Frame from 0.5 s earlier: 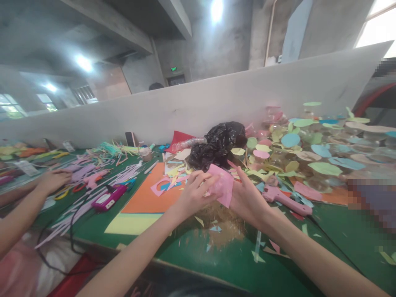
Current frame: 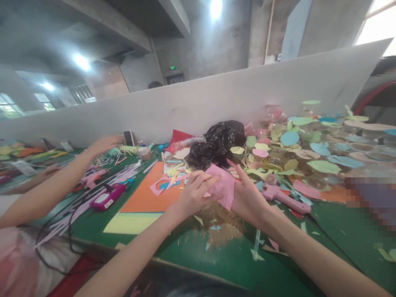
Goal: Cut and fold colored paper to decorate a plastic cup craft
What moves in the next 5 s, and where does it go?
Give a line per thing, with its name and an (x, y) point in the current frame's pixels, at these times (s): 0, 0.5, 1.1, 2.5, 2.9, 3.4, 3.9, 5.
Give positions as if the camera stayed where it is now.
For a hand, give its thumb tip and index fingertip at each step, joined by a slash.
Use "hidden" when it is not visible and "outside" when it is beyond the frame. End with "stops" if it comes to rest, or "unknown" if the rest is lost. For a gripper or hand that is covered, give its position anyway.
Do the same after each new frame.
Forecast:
clear plastic cup with pink paper: (220, 186) (222, 188) (226, 191) (229, 196) (228, 195) (227, 193) (201, 166) (214, 178)
left hand: (221, 194)/(219, 179) (223, 199)/(221, 182) (228, 207)/(224, 188) (231, 213)/(230, 194) (229, 209)/(228, 192) (228, 205)/(229, 189) (203, 173)/(201, 161) (208, 181)/(206, 164)
right hand: (231, 166)/(205, 168) (231, 165)/(207, 169) (230, 166)/(209, 169) (230, 170)/(209, 172) (231, 168)/(209, 171) (231, 166)/(211, 171) (240, 161)/(224, 165) (211, 189)/(211, 181)

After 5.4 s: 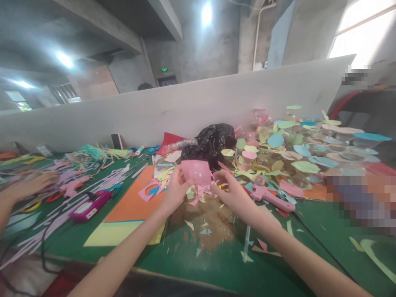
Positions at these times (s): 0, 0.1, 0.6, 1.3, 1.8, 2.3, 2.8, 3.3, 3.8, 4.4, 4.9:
clear plastic cup with pink paper: (197, 173) (186, 165) (176, 162) (178, 163) (177, 163) (176, 162) (182, 165) (183, 165) (185, 165) (189, 168) (189, 168)
yellow-handled scissors: (223, 187) (223, 187) (223, 187) (218, 180) (217, 172) (209, 185) (208, 185) (211, 185) stops
left hand: (195, 177)/(189, 167) (187, 169)/(181, 163) (174, 162)/(171, 161) (175, 163)/(173, 162) (172, 162)/(170, 161) (172, 162)/(170, 164) (177, 164)/(174, 167) (177, 164)/(179, 164) (178, 165)/(181, 162) (182, 168)/(184, 165) (182, 168)/(184, 168)
right hand: (211, 183)/(213, 177) (222, 172)/(224, 168) (230, 183)/(232, 182) (224, 186)/(226, 189) (204, 182)/(217, 181) (199, 195)/(213, 188) (197, 192)/(211, 189) (201, 188)/(214, 188) (201, 187)/(212, 190) (200, 188)/(214, 189) (201, 187)/(216, 188)

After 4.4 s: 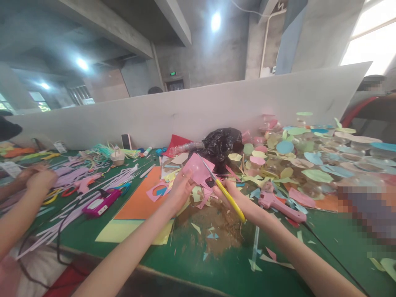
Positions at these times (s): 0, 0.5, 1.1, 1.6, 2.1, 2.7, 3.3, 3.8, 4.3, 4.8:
left hand: (192, 170)/(193, 167) (192, 170)/(193, 170) (192, 170)/(194, 168) (191, 169)/(191, 169) (193, 171)/(192, 167) (189, 169)/(186, 164) (191, 170)/(189, 166) (194, 172)/(192, 168) (190, 170)/(187, 165) (193, 172)/(189, 165)

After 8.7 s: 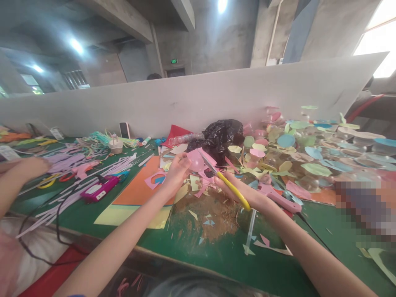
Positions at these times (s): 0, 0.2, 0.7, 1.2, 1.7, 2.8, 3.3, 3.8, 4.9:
clear plastic cup with pink paper: (197, 161) (195, 160) (197, 164) (199, 161) (199, 163) (198, 165) (198, 168) stops
left hand: (191, 160)/(188, 157) (189, 159)/(187, 156) (191, 160)/(189, 157) (193, 161)/(191, 156) (194, 162)/(191, 156) (194, 162)/(191, 157) (195, 167)/(193, 159) stops

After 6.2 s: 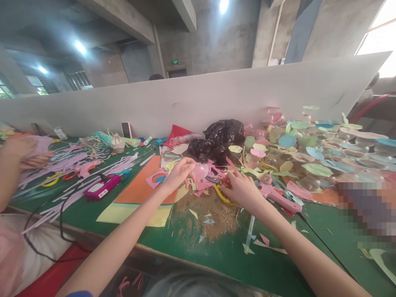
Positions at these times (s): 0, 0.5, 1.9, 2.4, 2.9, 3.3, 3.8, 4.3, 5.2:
clear plastic cup with pink paper: (200, 172) (207, 185) (207, 192) stops
light pink hot glue gun: (273, 194) (273, 194) hidden (270, 187) (275, 174) (252, 171) (240, 187) stops
left hand: (198, 163)/(195, 165) (207, 178)/(208, 179) (208, 199)/(207, 190) (209, 198)/(207, 190) (208, 199)/(210, 188) (206, 198)/(207, 190) (208, 198)/(202, 193) stops
right hand: (223, 183)/(227, 182) (209, 188)/(209, 183) unknown

